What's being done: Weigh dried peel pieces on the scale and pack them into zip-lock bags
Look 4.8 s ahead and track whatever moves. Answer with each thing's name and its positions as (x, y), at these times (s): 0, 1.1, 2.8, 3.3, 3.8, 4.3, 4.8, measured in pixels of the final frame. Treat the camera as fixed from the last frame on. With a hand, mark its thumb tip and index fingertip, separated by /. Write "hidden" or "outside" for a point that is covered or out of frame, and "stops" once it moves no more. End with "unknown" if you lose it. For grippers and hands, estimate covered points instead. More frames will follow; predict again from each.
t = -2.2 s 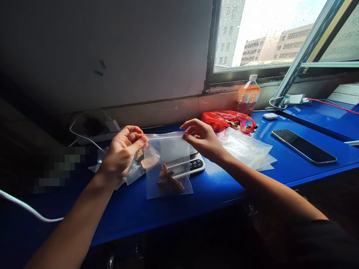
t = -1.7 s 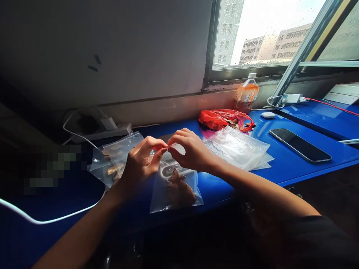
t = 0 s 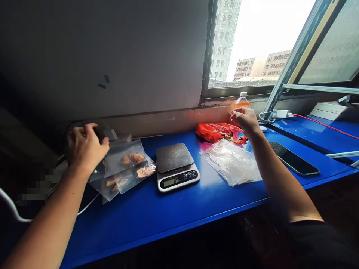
red plastic bag of dried peel: (220, 133) (220, 133) (220, 133) (220, 133) (215, 132) (212, 130) (210, 133)
tan curled dried peel piece: hidden (229, 132) (173, 154) stops
left hand: (112, 137)/(105, 128) (127, 150)/(128, 143) unknown
right hand: (232, 115)/(230, 115) (230, 133)/(229, 134) (175, 156)/(177, 149) (222, 127)/(220, 128) (223, 131)/(219, 124) (223, 128)/(220, 123) (223, 130)/(220, 129)

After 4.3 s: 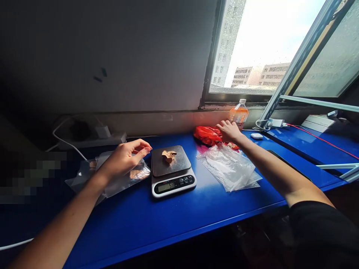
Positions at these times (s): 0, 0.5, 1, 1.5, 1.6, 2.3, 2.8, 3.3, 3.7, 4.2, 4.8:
brown curled dried peel piece: hidden hidden hidden hidden hidden hidden (223, 128) (178, 153) (179, 156) stops
left hand: (152, 150)/(151, 152) (150, 157)/(150, 159) (149, 157)/(148, 159) (150, 159)/(151, 161) (150, 159)/(150, 161) (148, 157)/(148, 160) (146, 159)/(146, 160) stops
right hand: (221, 133)/(218, 127) (220, 135)/(217, 134) (225, 117)/(226, 116) (221, 143)/(220, 143) (215, 138)/(214, 138) (213, 138)/(210, 139) (224, 130)/(223, 130) (179, 157)/(179, 159) (220, 127)/(219, 123) (217, 139)/(215, 140) (212, 154)/(210, 154)

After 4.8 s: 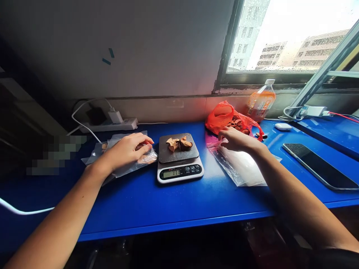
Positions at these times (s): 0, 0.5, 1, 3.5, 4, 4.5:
right hand: (223, 143)/(221, 143) (187, 145)/(186, 137) (186, 147)/(181, 134) unknown

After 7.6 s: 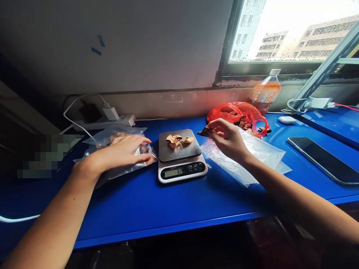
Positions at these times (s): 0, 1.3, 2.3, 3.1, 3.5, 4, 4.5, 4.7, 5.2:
pale dried peel piece: (187, 140) (187, 140) (187, 140) (187, 124) (167, 130) (161, 138) (174, 152) (198, 126) (218, 115)
dark oval dried peel piece: (204, 132) (200, 135) (255, 108) (206, 129) (188, 141) stops
left hand: (153, 156)/(150, 143) (156, 144)/(159, 143) (149, 142)/(153, 142) (182, 129)/(180, 134) (162, 136)/(163, 136) (154, 142)/(164, 138) (152, 154)/(159, 138) (134, 140)/(141, 132) (132, 139)/(139, 137)
right hand: (207, 131)/(207, 130) (205, 134)/(204, 132) (255, 112)/(257, 110) (210, 133)/(209, 134) (188, 139)/(192, 140) (188, 131)/(185, 126) (176, 153)/(172, 154) (197, 129)/(196, 128) (214, 119)/(219, 115)

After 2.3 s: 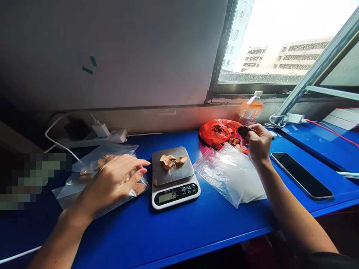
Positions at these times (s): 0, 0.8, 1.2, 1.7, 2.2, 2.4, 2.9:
pale dried peel piece: (180, 161) (182, 148) (163, 157) (157, 166) (170, 178) (192, 150) (211, 137)
dark oval dried peel piece: (243, 132) (200, 150) (183, 161) (180, 163) stops
left hand: (145, 169)/(149, 166) (177, 154)/(175, 158) (158, 164)/(159, 164) (150, 171)/(160, 167) (149, 185)/(156, 169) (129, 168)/(137, 160) (127, 164)/(134, 161)
right hand: (243, 134)/(245, 132) (204, 153)/(203, 155) (182, 159)/(186, 159) (183, 156)/(180, 152) (172, 179)/(168, 181) (192, 153)/(191, 153) (207, 141)/(212, 138)

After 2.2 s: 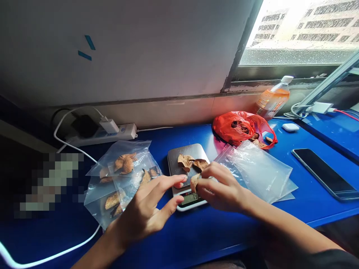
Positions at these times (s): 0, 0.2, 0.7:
pale dried peel piece: (195, 183) (217, 153) (234, 136)
left hand: (177, 195)/(184, 179) (153, 176)/(161, 168) (147, 168)/(154, 165)
right hand: (197, 185)/(194, 187) (216, 156)/(216, 157) (229, 140)/(235, 136)

